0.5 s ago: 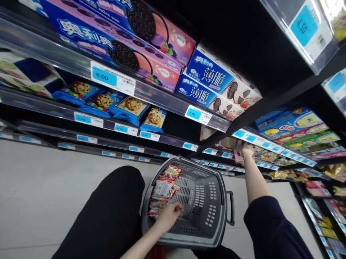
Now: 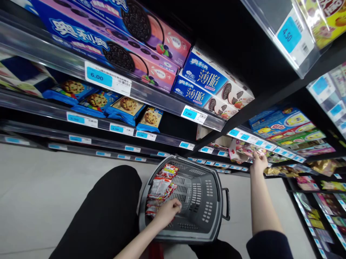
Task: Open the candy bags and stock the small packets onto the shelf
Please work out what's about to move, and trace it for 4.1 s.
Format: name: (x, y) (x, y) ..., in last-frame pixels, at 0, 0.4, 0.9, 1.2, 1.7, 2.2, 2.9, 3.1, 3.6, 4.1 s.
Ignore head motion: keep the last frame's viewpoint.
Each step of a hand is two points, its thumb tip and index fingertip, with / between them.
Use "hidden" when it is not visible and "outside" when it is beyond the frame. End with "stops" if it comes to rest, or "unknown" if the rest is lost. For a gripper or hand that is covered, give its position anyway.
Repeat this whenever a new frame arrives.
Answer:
pink peach gummy bag: (249, 151) (234, 175) (205, 226) (201, 247) (200, 233) (199, 235) (197, 243) (199, 242) (203, 249) (206, 224)
left hand: (179, 207)/(181, 210) (190, 212)/(195, 200) (197, 248)/(196, 201) outside/(205, 227) (196, 240)/(200, 218) (195, 238)/(199, 231) (194, 236)/(192, 223) (194, 239)/(193, 227) (198, 242)/(195, 230) (193, 220)/(189, 228)

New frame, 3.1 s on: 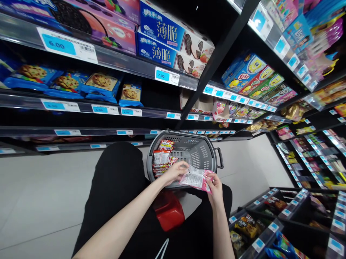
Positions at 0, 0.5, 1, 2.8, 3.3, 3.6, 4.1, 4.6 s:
pink peach gummy bag: (196, 178) (199, 180) (199, 167) (160, 171) (160, 167) stops
pink peach gummy bag: hidden hidden hidden hidden hidden hidden (222, 112) (197, 161)
left hand: (189, 173)/(188, 168) (191, 171)/(188, 167) (186, 163)/(184, 168) unknown
right hand: (206, 178)/(208, 178) (210, 181)/(210, 179) (208, 170)/(206, 175) (155, 160)/(157, 158) (217, 107)/(219, 107) unknown

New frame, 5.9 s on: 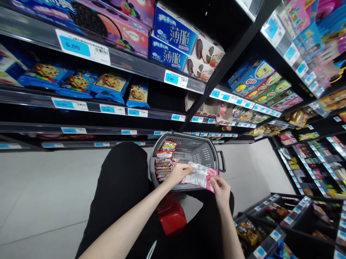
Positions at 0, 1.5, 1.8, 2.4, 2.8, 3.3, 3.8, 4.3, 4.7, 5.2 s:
pink peach gummy bag: (200, 176) (202, 174) (200, 174) (203, 179) (203, 178) (204, 174) (207, 173) (203, 172) (202, 186) (203, 180)
left hand: (194, 170)/(195, 171) (195, 170)/(196, 169) (192, 168)/(192, 169) (195, 171)/(194, 164) (191, 170)/(194, 168) (192, 167)/(186, 174) (196, 172)/(191, 177) (194, 167)/(194, 174) (193, 177)/(198, 179) (196, 189)/(196, 179)
right hand: (212, 179)/(210, 178) (207, 178)/(209, 181) (206, 176)/(208, 181) (214, 177)/(216, 180) (220, 180)/(216, 179) (216, 176)/(215, 179) (213, 174)/(212, 171) (211, 170)/(208, 168) (213, 180)/(209, 178) (208, 176)/(208, 175)

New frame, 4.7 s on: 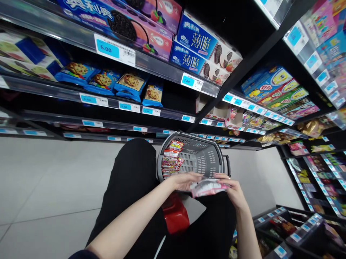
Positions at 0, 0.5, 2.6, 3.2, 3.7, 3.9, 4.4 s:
pink peach gummy bag: (209, 188) (209, 183) (172, 156) stops
left hand: (201, 178)/(206, 181) (202, 190)/(203, 180) unknown
right hand: (220, 184)/(217, 181) (215, 178)/(215, 178) (230, 104)/(231, 106) unknown

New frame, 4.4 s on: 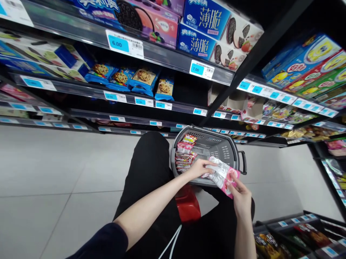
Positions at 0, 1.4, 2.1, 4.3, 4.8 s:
pink peach gummy bag: (223, 175) (223, 173) (225, 179) (183, 159) (183, 159)
left hand: (214, 172)/(216, 165) (208, 168)/(215, 166) (213, 168)/(207, 173) (199, 179)/(200, 177) (198, 177)/(199, 172)
right hand: (228, 183)/(231, 174) (240, 186)/(238, 179) (237, 183)/(235, 183) (193, 137)/(193, 138) unknown

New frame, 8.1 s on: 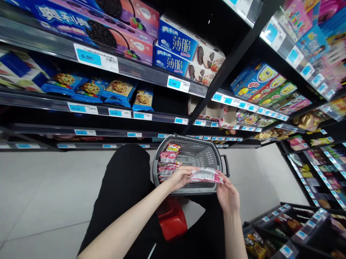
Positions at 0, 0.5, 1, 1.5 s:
left hand: (193, 174)/(198, 170) (196, 171)/(189, 179) (193, 168)/(196, 171) (197, 175)/(193, 174)
right hand: (223, 181)/(220, 174) (219, 177)/(217, 179) (226, 178)/(220, 176) (217, 178)/(218, 172)

